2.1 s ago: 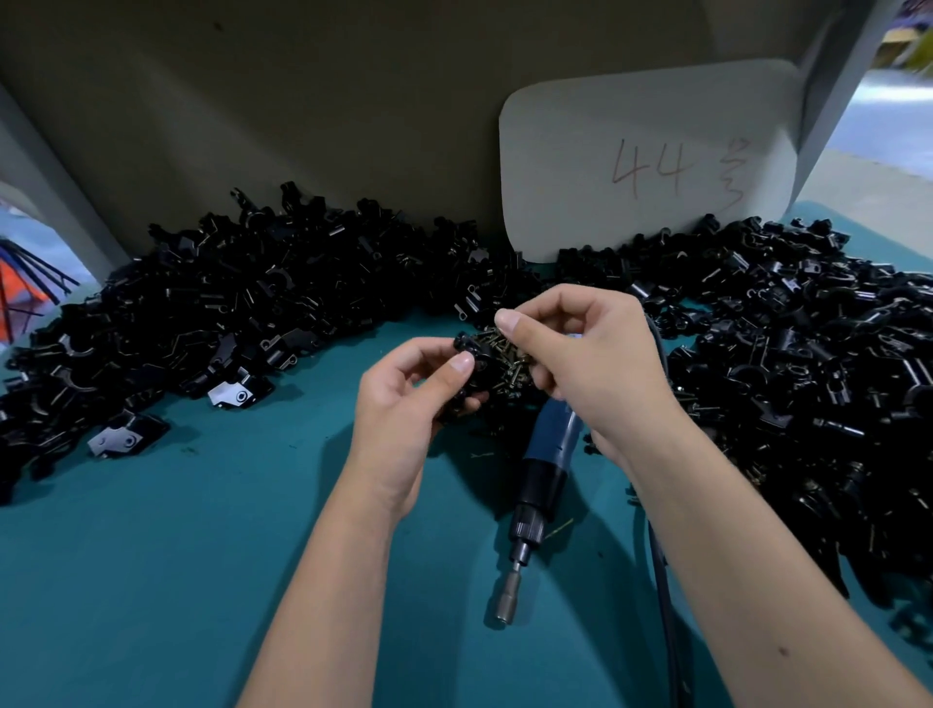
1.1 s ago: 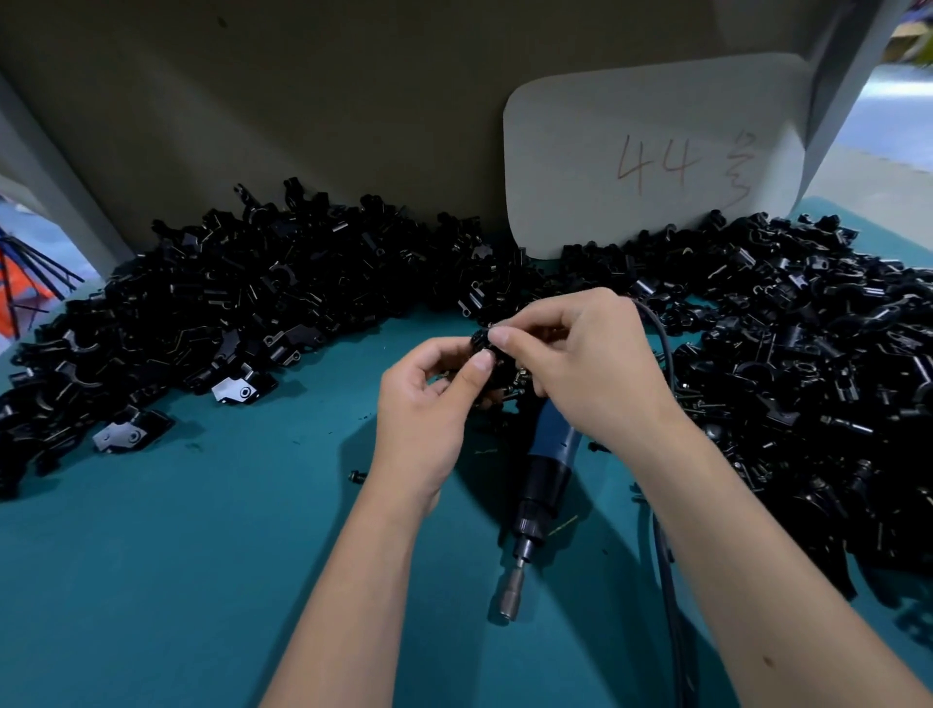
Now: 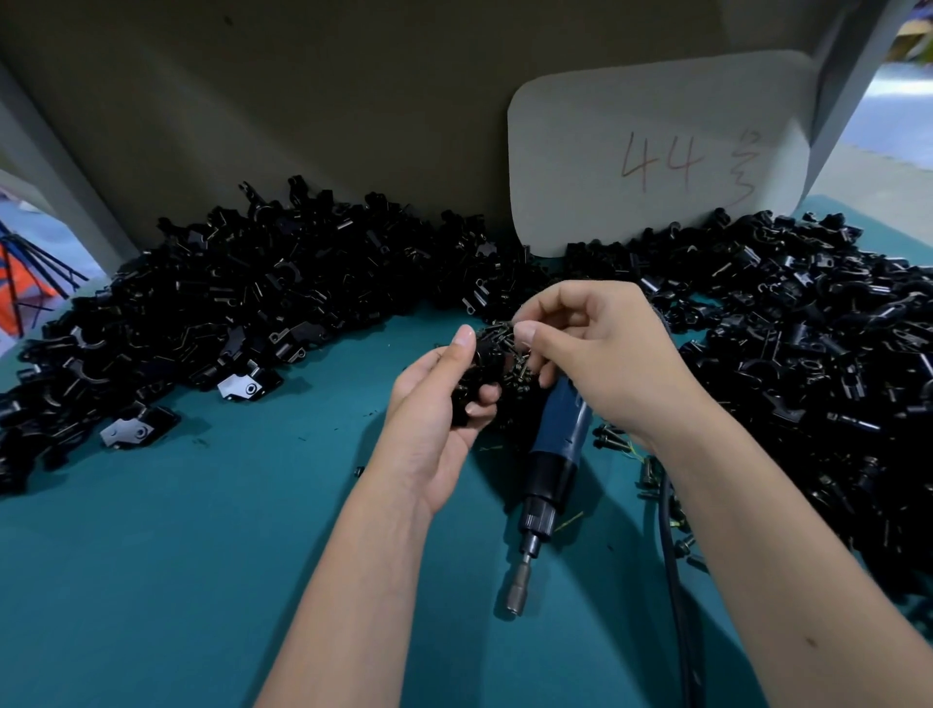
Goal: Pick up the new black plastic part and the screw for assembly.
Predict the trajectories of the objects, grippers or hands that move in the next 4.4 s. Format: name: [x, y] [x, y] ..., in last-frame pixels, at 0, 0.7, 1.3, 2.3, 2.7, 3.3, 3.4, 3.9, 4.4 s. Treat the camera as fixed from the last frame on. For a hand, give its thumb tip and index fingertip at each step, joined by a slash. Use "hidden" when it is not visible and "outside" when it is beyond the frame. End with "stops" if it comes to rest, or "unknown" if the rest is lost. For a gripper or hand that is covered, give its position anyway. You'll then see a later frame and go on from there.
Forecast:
left hand: [472, 332]/[489, 347] [491, 353]/[497, 355] [487, 343]/[513, 337] [476, 327]/[510, 328] [483, 333]/[514, 331] [480, 338]/[517, 334] [472, 334]/[509, 334] [478, 342]/[513, 334] [468, 328]/[499, 338]
right hand: [521, 327]/[519, 331] [501, 343]/[508, 350] [492, 344]/[507, 346] [493, 328]/[484, 331] [482, 331]/[506, 343] [477, 327]/[504, 346] [483, 321]/[485, 336] [474, 325]/[495, 345] [472, 343]/[480, 337]

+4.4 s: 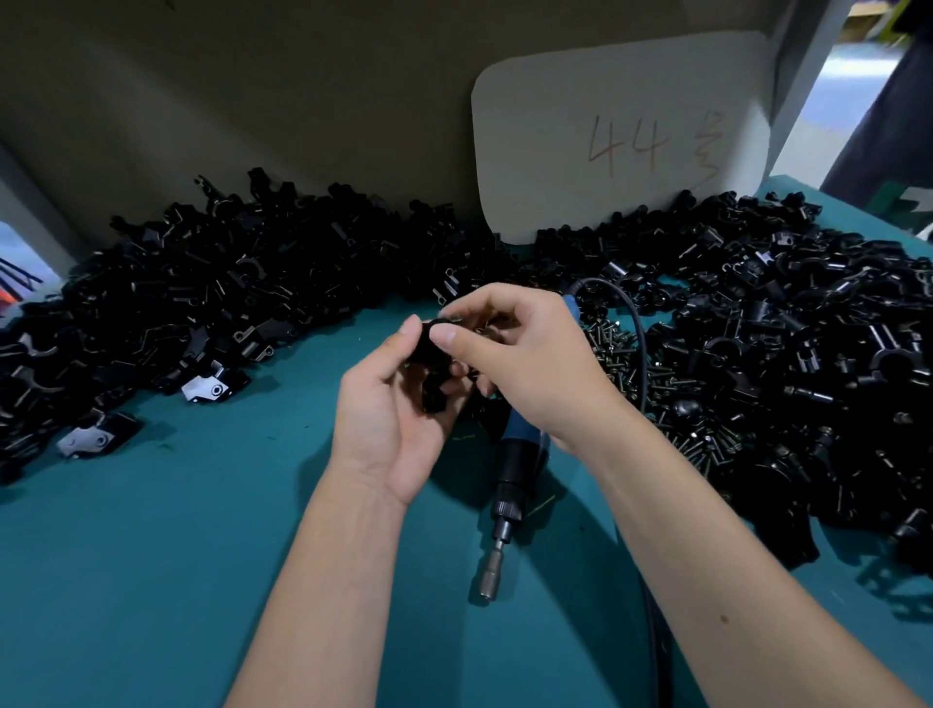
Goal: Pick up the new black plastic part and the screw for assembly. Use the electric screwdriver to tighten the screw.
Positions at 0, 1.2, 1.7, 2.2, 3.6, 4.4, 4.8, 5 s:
blue electric screwdriver: [522, 444] [522, 444] [522, 444] [522, 444] [522, 444] [522, 444] [531, 385] [517, 337]
black two-piece clamp assembly: [434, 361] [448, 345] [460, 343] [463, 346] [445, 338] [433, 370] [429, 378] [423, 378]
left hand: [431, 318]/[463, 327] [462, 353]/[454, 320] [469, 353]/[459, 338] [475, 365]/[454, 346] [450, 340]/[446, 327] [432, 338]/[422, 366] [430, 346]/[425, 373] [426, 344]/[421, 372]
right hand: [437, 332]/[445, 326] [465, 320]/[466, 331] [470, 327]/[469, 315] [464, 305]/[502, 352] [463, 317]/[480, 330] [484, 362]/[576, 324] [511, 282]/[538, 308] [545, 247]/[543, 273]

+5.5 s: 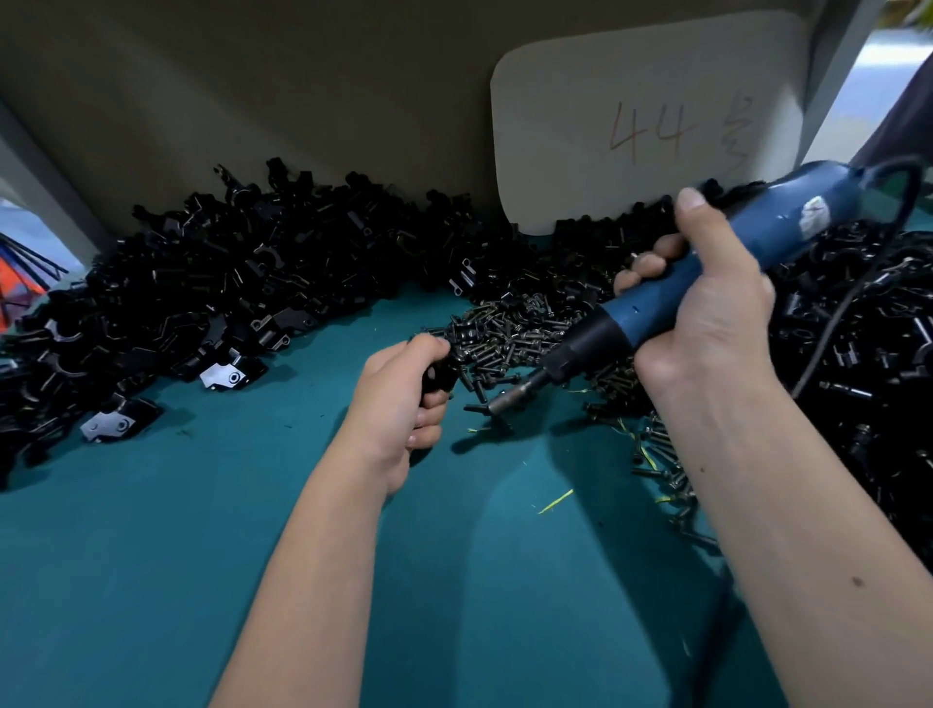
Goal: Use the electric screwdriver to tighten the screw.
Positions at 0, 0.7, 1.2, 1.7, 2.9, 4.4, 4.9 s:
blue electric screwdriver: [641, 312] [651, 307] [642, 310] [640, 310] [633, 296] hidden [670, 282]
black two-piece clamp assembly: [439, 375] [472, 402] [473, 405] [475, 407] [478, 413] [457, 364] [476, 377]
left hand: [446, 345]/[424, 368] [488, 380]/[458, 390] [490, 386]/[463, 395] [490, 385]/[468, 388] [494, 382]/[465, 397] [487, 350]/[457, 387] [504, 371]/[481, 398]
right hand: [661, 200]/[680, 228] [694, 197]/[712, 226] [678, 223]/[708, 242] [676, 224]/[707, 245] [683, 174]/[724, 207] unknown

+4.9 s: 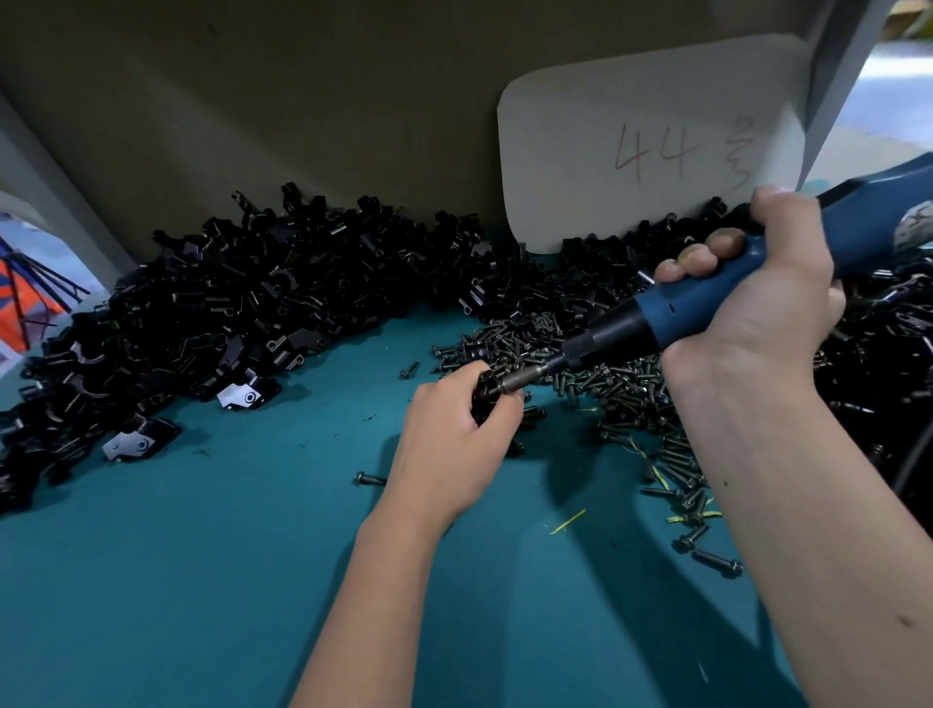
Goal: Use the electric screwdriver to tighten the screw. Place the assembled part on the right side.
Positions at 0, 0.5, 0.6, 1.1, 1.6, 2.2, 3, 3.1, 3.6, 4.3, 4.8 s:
blue electric screwdriver: [678, 309] [683, 316] [679, 320] [675, 327] [670, 332] [667, 330] [741, 290] [744, 289] [583, 407] [582, 444] [582, 444]
black two-piece clamp assembly: [487, 397] [493, 399] [490, 399] [488, 403] [487, 402] [485, 403] [430, 376] [413, 380] [416, 395] [510, 359] hidden
left hand: [515, 391]/[492, 418] [535, 397]/[490, 413] [531, 396]/[489, 411] [533, 398]/[497, 404] [527, 398]/[486, 405] [519, 396]/[486, 399] [463, 349]/[433, 397] [390, 342]/[394, 386] [383, 356]/[418, 381] [464, 293]/[489, 307] outside/[924, 334]
right hand: [740, 210]/[740, 235] [728, 229]/[741, 250] [719, 239]/[743, 261] [708, 250]/[730, 271] [697, 256]/[722, 277] [701, 248]/[720, 271] [825, 161]/[815, 212] [830, 155]/[808, 204] [547, 314]/[599, 296] [521, 285]/[550, 355] outside

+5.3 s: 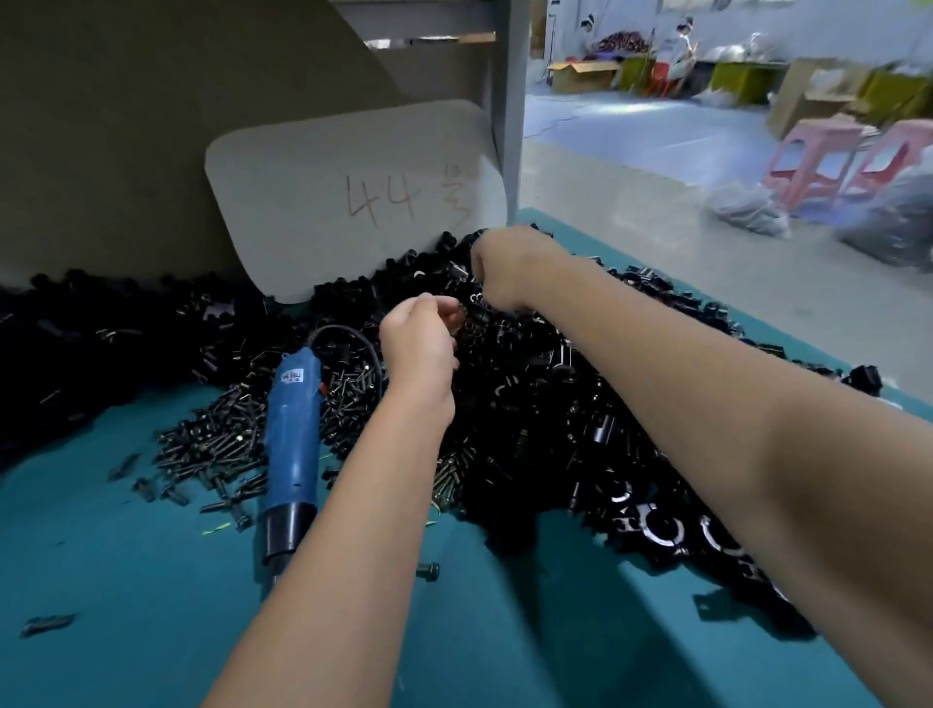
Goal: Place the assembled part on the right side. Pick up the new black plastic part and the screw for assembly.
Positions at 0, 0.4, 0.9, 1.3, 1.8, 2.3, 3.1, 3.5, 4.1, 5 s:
black clamp half: hidden hidden hidden hidden outside [149, 464] [129, 441] [114, 428] [44, 440] [86, 449]
black clamp half: hidden hidden [337, 290] [104, 466] [167, 393] [185, 390] [215, 385] [189, 368] [215, 345] [104, 424]
left hand: [433, 315]/[457, 307] [433, 299]/[454, 298] [256, 311]/[287, 333] outside [17, 467]/[9, 479] [205, 457]/[160, 425] [100, 436]/[128, 417] [133, 436]/[117, 412] [62, 440]/[63, 414] [83, 440]/[95, 417]
right hand: [502, 279]/[484, 274] [494, 304]/[474, 301] [328, 280]/[326, 279] [59, 425]/[72, 462] [150, 398]/[127, 391] [219, 404]/[193, 382] [231, 308]/[167, 392] [174, 382]/[181, 396] [204, 357]/[196, 378] [109, 438]/[118, 409]

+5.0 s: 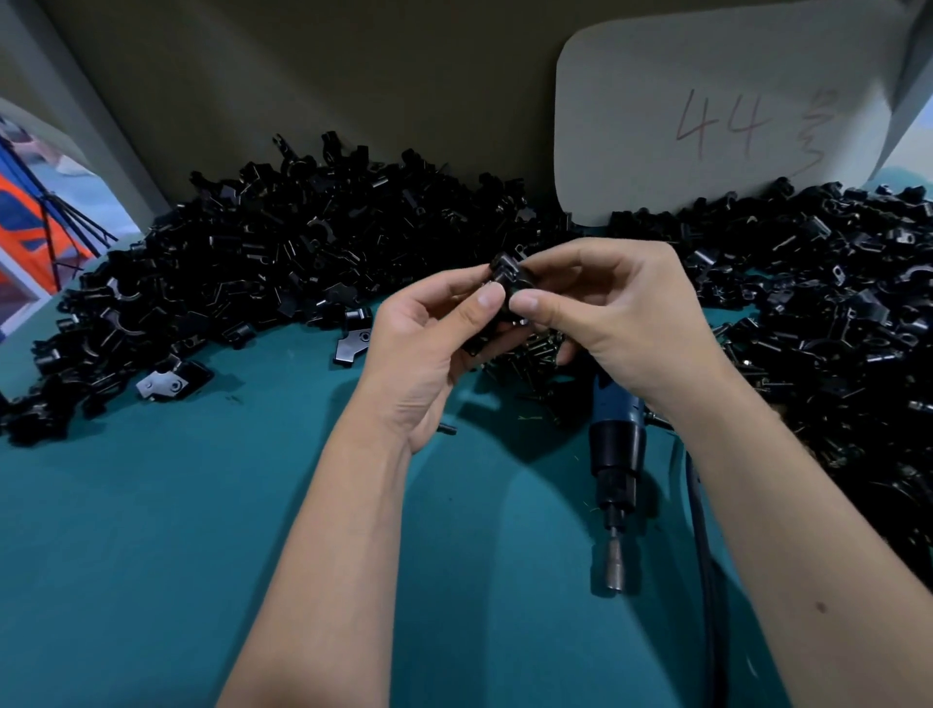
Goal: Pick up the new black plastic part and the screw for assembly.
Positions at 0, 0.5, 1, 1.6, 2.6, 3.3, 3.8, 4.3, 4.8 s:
black clamp half: [493, 304] [454, 292] [414, 309] [486, 320] [453, 328] [484, 317] [491, 318] [481, 315] [481, 346]
black clamp half: [513, 285] [473, 289] [435, 301] [503, 318] [475, 315] [502, 308] [509, 310] [502, 308] [499, 331]
small dark screw: hidden hidden hidden [526, 299] [452, 278] [482, 285] [491, 286] [474, 282] hidden
small dark screw: hidden hidden hidden hidden hidden [527, 294] [530, 291] [516, 279] [504, 305]
left hand: [499, 294]/[510, 276] [451, 284]/[456, 285] [406, 285]/[421, 295] [485, 315]/[491, 305] [449, 295]/[464, 305] [516, 330]/[505, 309] [523, 331]/[516, 307] [509, 317]/[504, 299] [492, 284]/[516, 306]
right hand: [516, 300]/[519, 275] [480, 303]/[493, 299] [546, 387]/[533, 393] [534, 281]/[536, 281] [538, 402]/[544, 387] [533, 284]/[534, 275] [537, 280]/[529, 273] [525, 286]/[518, 288] [509, 303]/[511, 308]

